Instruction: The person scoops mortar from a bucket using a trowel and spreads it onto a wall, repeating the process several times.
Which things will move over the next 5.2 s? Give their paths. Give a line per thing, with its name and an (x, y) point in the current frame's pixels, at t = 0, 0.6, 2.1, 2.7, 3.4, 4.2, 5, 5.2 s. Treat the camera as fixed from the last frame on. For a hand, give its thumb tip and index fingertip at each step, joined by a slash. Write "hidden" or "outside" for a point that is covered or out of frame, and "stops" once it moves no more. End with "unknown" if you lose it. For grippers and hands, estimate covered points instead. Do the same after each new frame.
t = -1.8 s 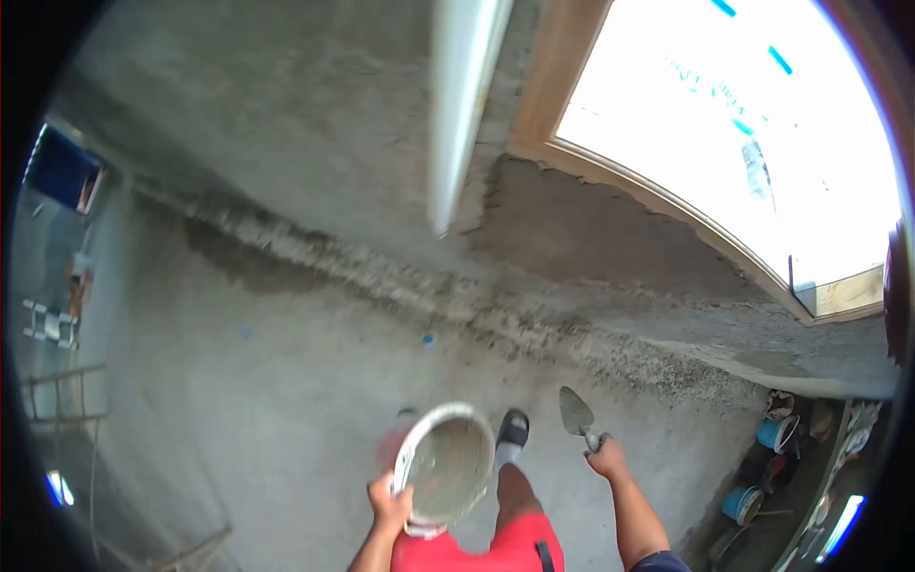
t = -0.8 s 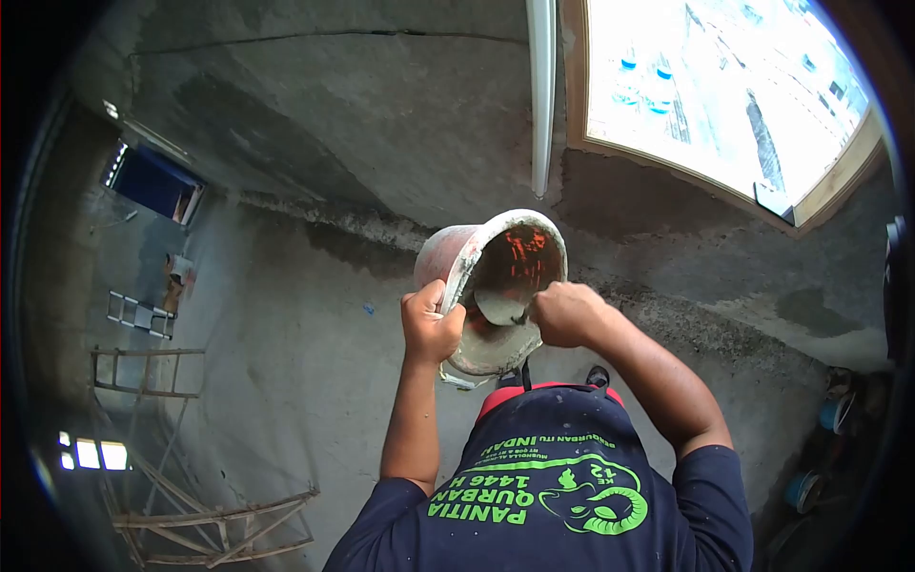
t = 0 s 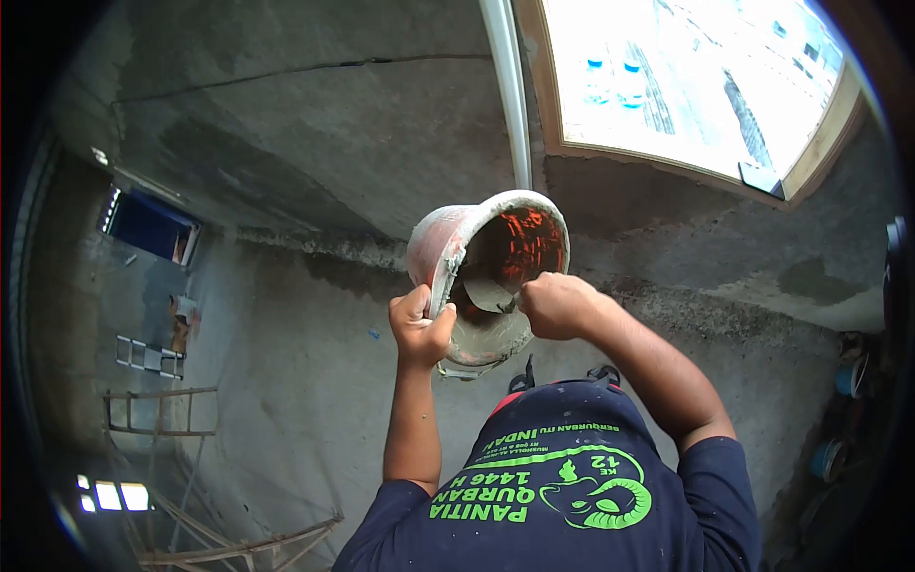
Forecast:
mortar-stained orange bucket: (489, 276) (489, 278) (562, 382) (560, 383) (558, 383) (531, 370) (459, 331) (458, 334)
pointed metal trowel: (493, 293) (510, 307) (617, 245) (627, 231) (615, 251) (692, 437) (644, 392) (641, 423)
left hand: (449, 305)/(423, 323) (421, 308)/(417, 307) (548, 400)/(545, 401) (546, 399)/(543, 401) (544, 400)/(541, 402) (507, 388)/(503, 389) (426, 350)/(422, 350) (429, 350)/(427, 345)
right hand: (535, 310)/(543, 313) (581, 308)/(566, 333) (626, 270)/(629, 259) (639, 257)/(642, 244) (632, 271)/(635, 260) (687, 452)/(692, 451) (644, 417)/(651, 419) (641, 430)/(647, 434)

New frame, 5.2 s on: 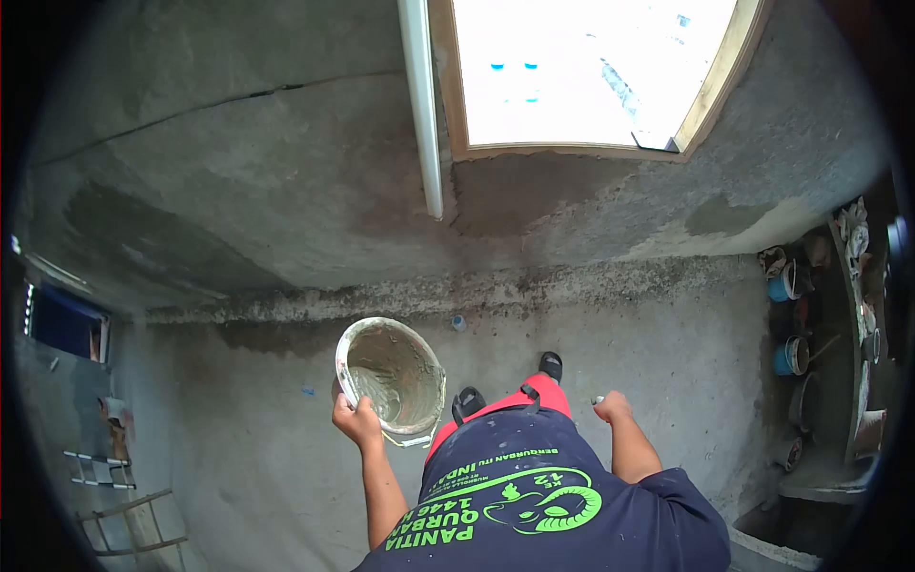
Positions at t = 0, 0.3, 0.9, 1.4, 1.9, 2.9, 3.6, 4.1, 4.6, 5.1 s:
mortar-stained orange bucket: (389, 376) (389, 378) (393, 350) (442, 320) (413, 279) (516, 387) (508, 380) stops
pointed metal trowel: (598, 400) (551, 351) (423, 346) (442, 352) (480, 328) (521, 258) (539, 240) (520, 249) (531, 257) (513, 247)
left hand: (365, 401)/(361, 396) (360, 406)/(357, 407) (366, 397)/(358, 419) (394, 370)/(371, 395) (349, 327)/(347, 323) (508, 401)/(507, 404) (507, 398)/(507, 396) stops
right hand: (600, 407)/(607, 408) (573, 378)/(585, 370) (476, 343)/(478, 336) (488, 344)/(507, 341) (554, 326)/(535, 357) (529, 285)/(533, 275) (548, 267)/(549, 257) (538, 271)/(539, 260) (548, 278)/(551, 267) (530, 266)/(534, 256)

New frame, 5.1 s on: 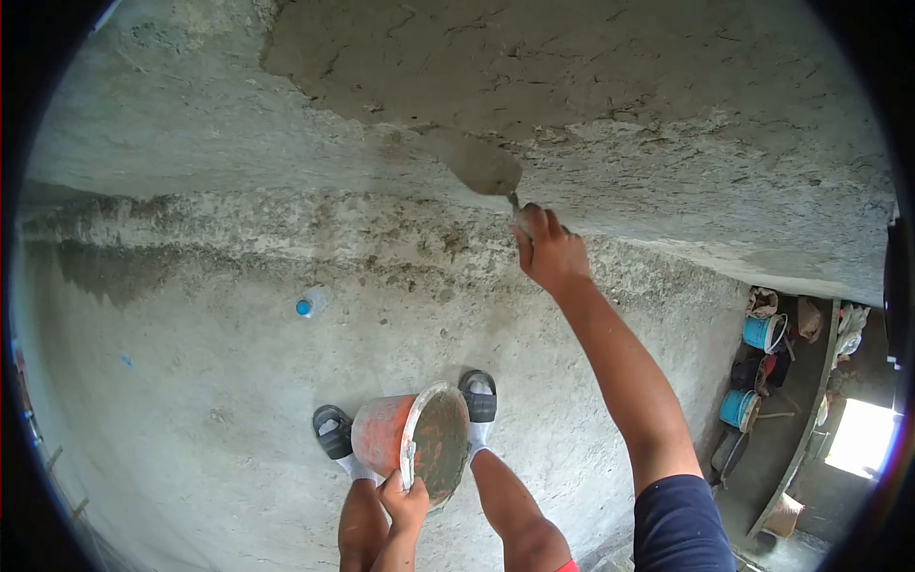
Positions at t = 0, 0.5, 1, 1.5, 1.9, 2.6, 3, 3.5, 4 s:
mortar-stained orange bucket: (415, 445) (416, 442) (411, 444) (412, 444) (412, 444) (386, 495) outside hidden hidden
pointed metal trowel: (489, 170) (619, 140) (555, 108) (586, 123) (597, 160) (532, 135) (572, 339) hidden hidden
left hand: (413, 478)/(413, 481) (415, 476)/(414, 479) (414, 476)/(413, 480) (415, 477)/(413, 482) (414, 477)/(413, 482) (369, 533)/(369, 540) outside unknown
right hand: (519, 229)/(535, 208) (626, 210)/(647, 190) (567, 199)/(588, 177) (594, 213)/(613, 192) (605, 237)/(622, 214) (579, 198)/(591, 179) (588, 395)/(597, 371) unknown

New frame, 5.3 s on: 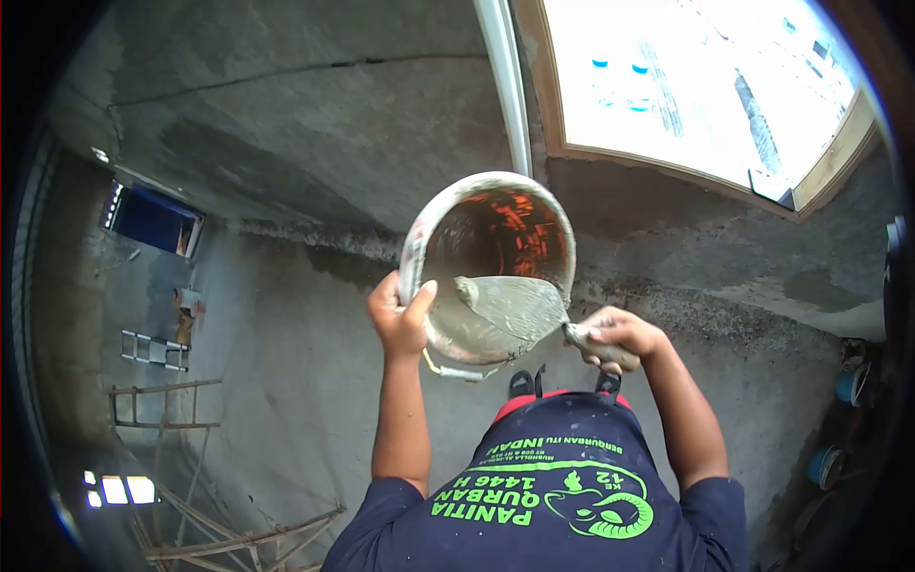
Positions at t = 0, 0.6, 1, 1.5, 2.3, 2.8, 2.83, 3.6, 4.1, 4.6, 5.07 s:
mortar-stained orange bucket: (488, 267) (550, 331) (565, 330) (552, 352) (554, 369) stops
pointed metal trowel: (526, 312) (589, 349) (609, 335) (575, 315) (577, 251) (571, 249) (571, 249) (570, 238) (592, 252) (596, 265) (593, 254)
left hand: (431, 284)/(417, 300) (516, 339)/(506, 346) (530, 348)/(524, 354) (531, 367)/(529, 364) (551, 386)/(547, 388) stops
right hand: (592, 336)/(576, 348) (622, 378)/(622, 392) (651, 356)/(648, 371) (600, 343)/(598, 338) (592, 274)/(594, 265) (586, 271)/(589, 263) (585, 271)/(589, 262) (579, 266)/(584, 257) (599, 281)/(602, 271) (606, 291)/(612, 280) (606, 277)/(610, 267)

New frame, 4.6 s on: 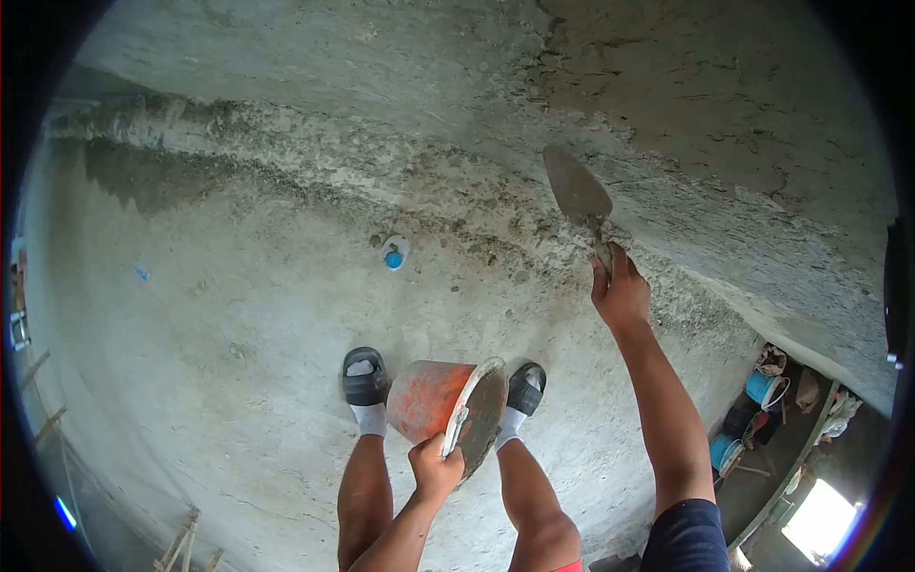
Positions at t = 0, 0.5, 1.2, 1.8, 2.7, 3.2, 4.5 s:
mortar-stained orange bucket: (449, 413) (452, 414) (452, 414) (454, 412) (435, 522) hidden hidden
pointed metal trowel: (583, 196) (582, 171) (589, 149) (583, 205) (654, 444) hidden hidden
left hand: (453, 446)/(448, 452) (451, 446)/(448, 452) (452, 446)/(449, 452) (449, 446)/(447, 453) (381, 556)/(379, 552) unknown
right hand: (597, 264)/(612, 244) (604, 232)/(617, 214) (599, 225)/(616, 206) (602, 264)/(620, 251) (651, 507)/(643, 494) unknown

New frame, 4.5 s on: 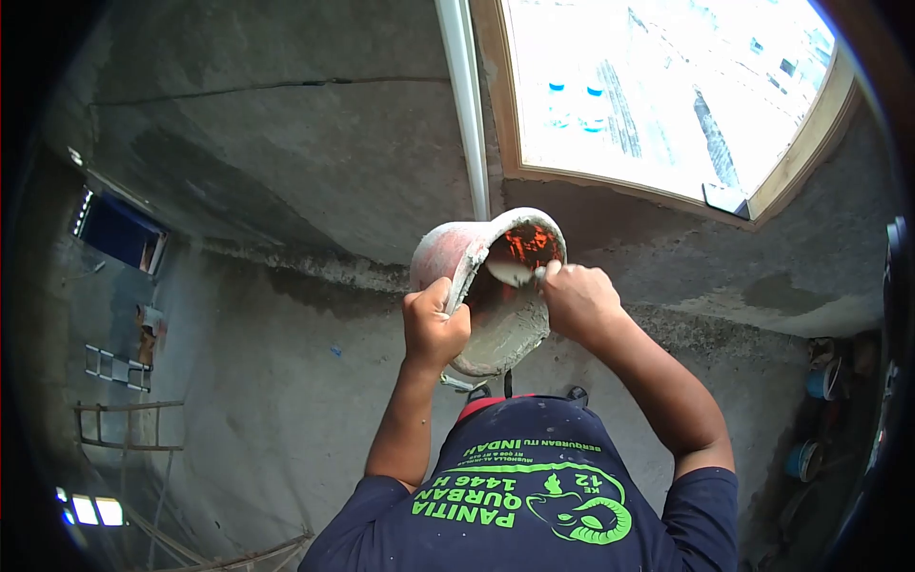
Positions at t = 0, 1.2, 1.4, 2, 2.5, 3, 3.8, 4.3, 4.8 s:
mortar-stained orange bucket: (488, 289) (494, 294) (488, 297) (450, 295) (436, 310) (520, 380) (512, 385) (514, 387) (516, 392)
pointed metal trowel: (515, 273) (504, 298) (471, 324) (447, 336) (543, 315) (527, 285) (533, 268) (534, 272) (575, 305)
left hand: (453, 304)/(441, 312) (448, 314)/(425, 326) (434, 320)/(411, 331) (395, 296)/(369, 316) (402, 319)/(398, 330) (512, 390)/(507, 398) (510, 397)/(504, 404) stops
right hand: (559, 298)/(560, 290) (537, 321)/(544, 324) (507, 333)/(523, 345) (506, 350)/(495, 367) (571, 350)/(548, 362) (536, 310)/(540, 300) (538, 296)/(542, 288) (543, 297)/(550, 290) (573, 325)/(582, 325)

